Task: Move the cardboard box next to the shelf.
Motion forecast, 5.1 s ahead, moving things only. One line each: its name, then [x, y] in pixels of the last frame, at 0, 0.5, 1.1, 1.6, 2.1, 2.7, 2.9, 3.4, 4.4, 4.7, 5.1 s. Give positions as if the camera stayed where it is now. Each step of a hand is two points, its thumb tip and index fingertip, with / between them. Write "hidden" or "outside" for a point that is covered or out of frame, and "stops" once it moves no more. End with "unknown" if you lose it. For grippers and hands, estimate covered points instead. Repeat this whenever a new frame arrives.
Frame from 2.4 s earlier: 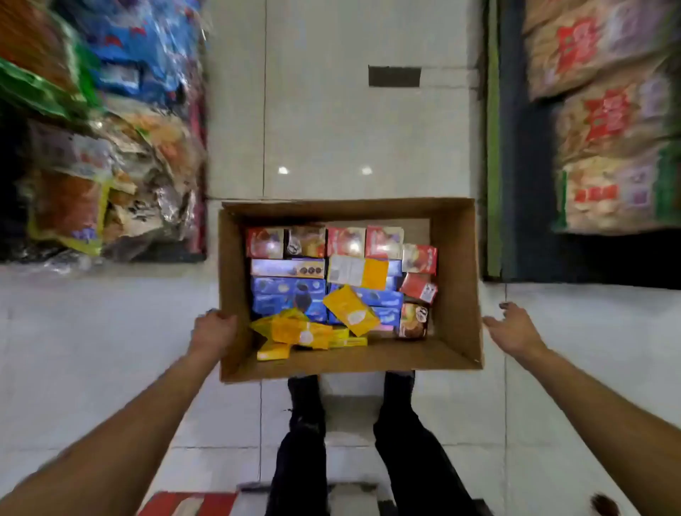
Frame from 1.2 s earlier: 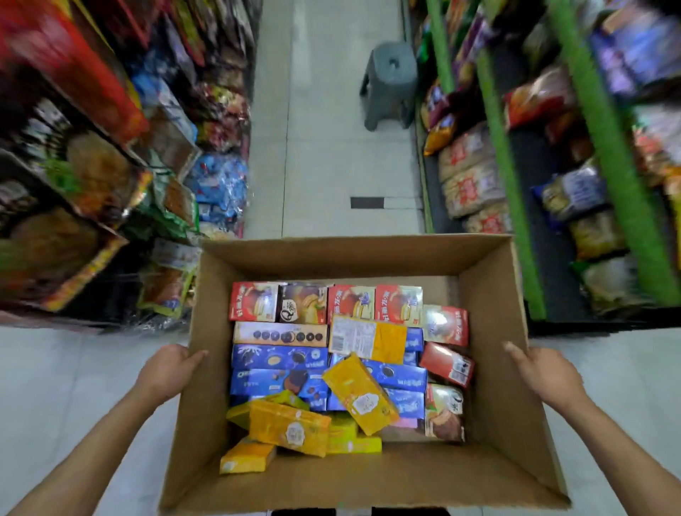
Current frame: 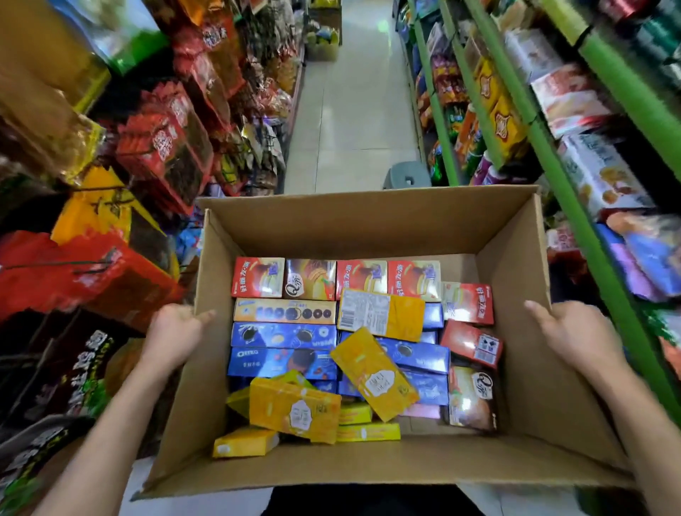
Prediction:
open cardboard box: [372, 343] [359, 194] [353, 88] [347, 27] outside outside outside outside [338, 4] [330, 34] [332, 48]
orange-yellow Pejoy box: [295, 410] [302, 219] [310, 92] [312, 26] outside outside outside outside outside [340, 29] [343, 46]
orange-yellow Pejoy box: [246, 443] [268, 226] [288, 88] [295, 19] outside outside outside outside outside [344, 26] [347, 43]
orange-yellow Pejoy box: [373, 373] [357, 196] [353, 81] [346, 18] outside outside outside outside outside [335, 25] [338, 42]
lime-yellow Pejoy box: [268, 389] [282, 195] [298, 71] [303, 8] outside outside outside outside outside [334, 22] [337, 39]
lime-yellow Pejoy box: [354, 414] [343, 213] [341, 83] [337, 15] outside outside outside outside outside [338, 13] [340, 30]
left hand: [214, 315]/[204, 332] [242, 161]/[234, 176] [267, 60]/[262, 62] [277, 3]/[273, 9] outside outside outside outside [331, 13]/[336, 11] [324, 41]/[329, 44] [333, 58]/[337, 56]
right hand: [528, 305]/[547, 335] [471, 148]/[484, 165] [434, 49]/[441, 63] outside outside outside outside outside outside [330, 4]/[335, 5] [333, 23]/[336, 22]

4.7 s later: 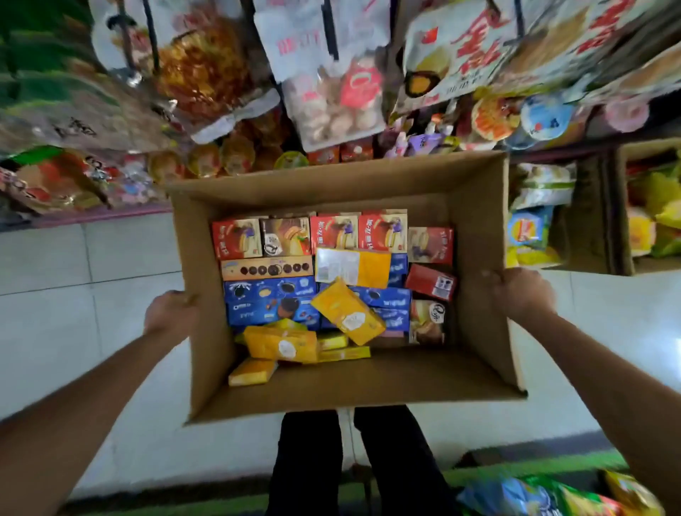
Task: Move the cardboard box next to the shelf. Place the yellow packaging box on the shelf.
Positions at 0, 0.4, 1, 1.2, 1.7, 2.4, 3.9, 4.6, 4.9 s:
open cardboard box: [346, 287] [365, 279] [367, 259] stops
orange-yellow Pejoy box: [281, 345] [306, 333] [310, 315] [311, 306] [312, 307] [308, 310] [306, 321] [290, 326] [308, 315]
orange-yellow Pejoy box: [252, 372] [289, 357] [293, 338] [295, 326] [303, 327] [332, 305] [330, 302] [315, 307] [340, 290]
orange-yellow Pejoy box: [348, 312] [360, 304] [361, 287] [362, 283] [363, 284] [350, 296] [356, 287] [342, 289] [378, 280]
lime-yellow Pejoy box: [277, 328] [303, 319] hidden hidden hidden hidden hidden hidden hidden
lime-yellow Pejoy box: [332, 342] [348, 326] [349, 310] [341, 309] [336, 311] [336, 311] [336, 311] hidden hidden
left hand: [196, 297]/[195, 313] [235, 309]/[233, 327] [244, 281]/[244, 297] [247, 273]/[250, 284] [299, 326]/[296, 312] [326, 299]/[328, 282] [324, 320]/[324, 293] [312, 322]/[310, 291] [334, 310]/[335, 270]
right hand: [489, 273]/[503, 288] [470, 272]/[489, 280] [467, 246]/[480, 252] [476, 262]/[481, 260] [387, 303]/[388, 296] [362, 310]/[365, 297] [348, 302]/[355, 304] [335, 300]/[340, 304] [368, 292]/[372, 294]

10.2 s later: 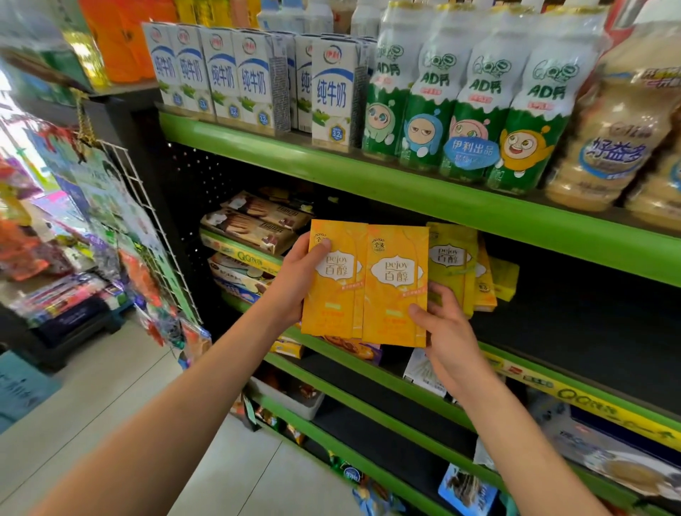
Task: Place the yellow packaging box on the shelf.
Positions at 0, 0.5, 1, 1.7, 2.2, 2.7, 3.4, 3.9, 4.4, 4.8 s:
orange-yellow Pejoy box: [335, 279] [331, 280] [333, 280] [329, 262] [331, 243] [323, 244] stops
orange-yellow Pejoy box: [396, 285] [394, 285] [395, 284] [389, 283] [381, 281] [355, 242] [323, 236] [331, 224] [320, 232] [320, 232]
orange-yellow Pejoy box: [484, 279] [484, 279] [484, 279] [484, 279] [484, 279] [484, 279] [484, 279] [484, 279] [476, 279] [470, 279]
lime-yellow Pejoy box: [451, 268] [451, 268] [451, 268] [451, 268] [451, 268] [451, 268] [451, 268] [451, 268] [448, 269] [412, 257]
left hand: [329, 243]/[334, 237] [325, 245]/[330, 236] [327, 245]/[331, 236] [323, 246]/[330, 232] [330, 227]/[330, 213] [306, 255]/[305, 255] [298, 254]/[302, 236] [323, 244]/[328, 238] [445, 265]/[434, 262] [408, 252]/[401, 238]
right hand: [407, 305]/[415, 282] [405, 305]/[413, 281] [407, 305]/[414, 280] [400, 298]/[414, 270] [391, 292]/[384, 268] [355, 250]/[358, 224] [312, 236]/[329, 223] [358, 256]/[356, 237] [478, 272]/[484, 261] [479, 294]/[499, 271]

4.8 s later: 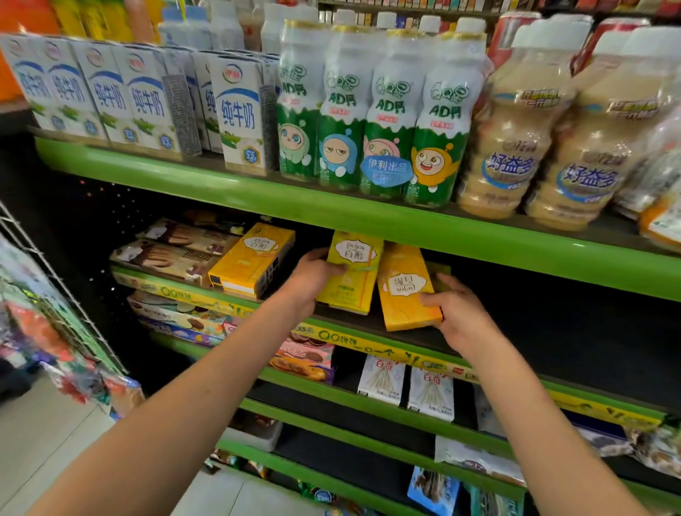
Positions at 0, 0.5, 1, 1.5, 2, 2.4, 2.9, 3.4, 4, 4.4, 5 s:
orange-yellow Pejoy box: [408, 286] [395, 284] [384, 320] [352, 358] [314, 326] [336, 321] [360, 318] [369, 336] [346, 343] [296, 327] [307, 342]
lime-yellow Pejoy box: [350, 271] [336, 273] [317, 300] [315, 343] [278, 321] hidden hidden hidden [372, 312] [371, 321] [370, 322]
left hand: [346, 267]/[337, 253] [323, 275]/[320, 256] [301, 299]/[317, 282] [348, 350]/[336, 318] [309, 317]/[285, 271] [313, 297]/[327, 285] [336, 297]/[347, 280] [344, 318]/[329, 296] [325, 333]/[316, 324] [269, 320]/[264, 309] [280, 333]/[257, 302]
right hand: [417, 300]/[433, 275] [405, 306]/[405, 279] [407, 345]/[395, 294] [347, 300]/[363, 272] [320, 327]/[327, 298] [340, 318]/[364, 276] [355, 316]/[364, 280] [355, 334]/[363, 301] [369, 310]/[370, 286] [384, 308]/[393, 276] [383, 309]/[389, 277]

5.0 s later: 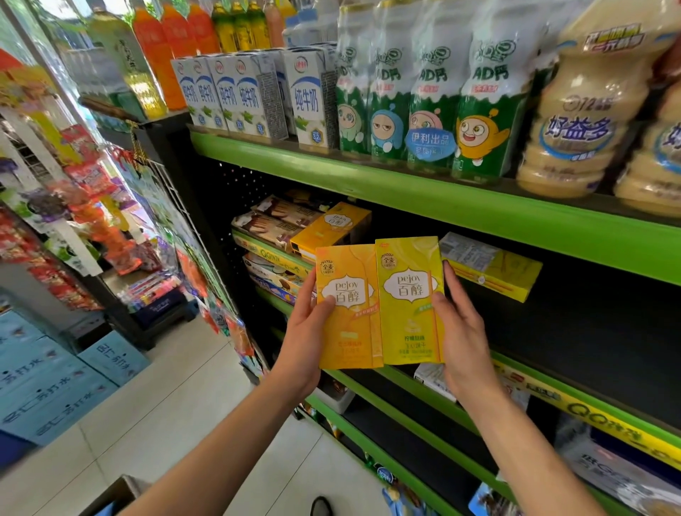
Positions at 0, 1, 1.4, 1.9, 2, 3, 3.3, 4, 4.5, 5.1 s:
orange-yellow Pejoy box: [348, 306] [351, 302] [312, 259] [324, 221] [328, 224] [327, 223] [325, 215] [333, 218] [326, 221] [326, 221]
lime-yellow Pejoy box: [411, 300] [414, 299] [403, 284] [384, 248] [375, 243] [363, 250] stops
lime-yellow Pejoy box: [490, 266] [490, 266] [490, 266] [490, 266] [490, 266] [490, 266] [490, 266] [490, 266] [473, 274] [441, 272]
left hand: [330, 296]/[316, 266] [335, 292]/[321, 263] [303, 255]/[289, 243] [309, 211]/[314, 204] [316, 214]/[325, 206] [314, 215]/[329, 207] [341, 244]/[341, 211] [334, 247]/[333, 211] [395, 283]/[405, 259] [412, 272]/[415, 266]
right hand: [431, 292]/[441, 259] [428, 299]/[443, 261] [414, 291]/[434, 250] [389, 255]/[412, 221] [379, 250]/[405, 218] [362, 257]/[391, 242] [361, 260]/[392, 239] [378, 261]/[404, 237] [484, 301]/[488, 263] [478, 268]/[485, 252]

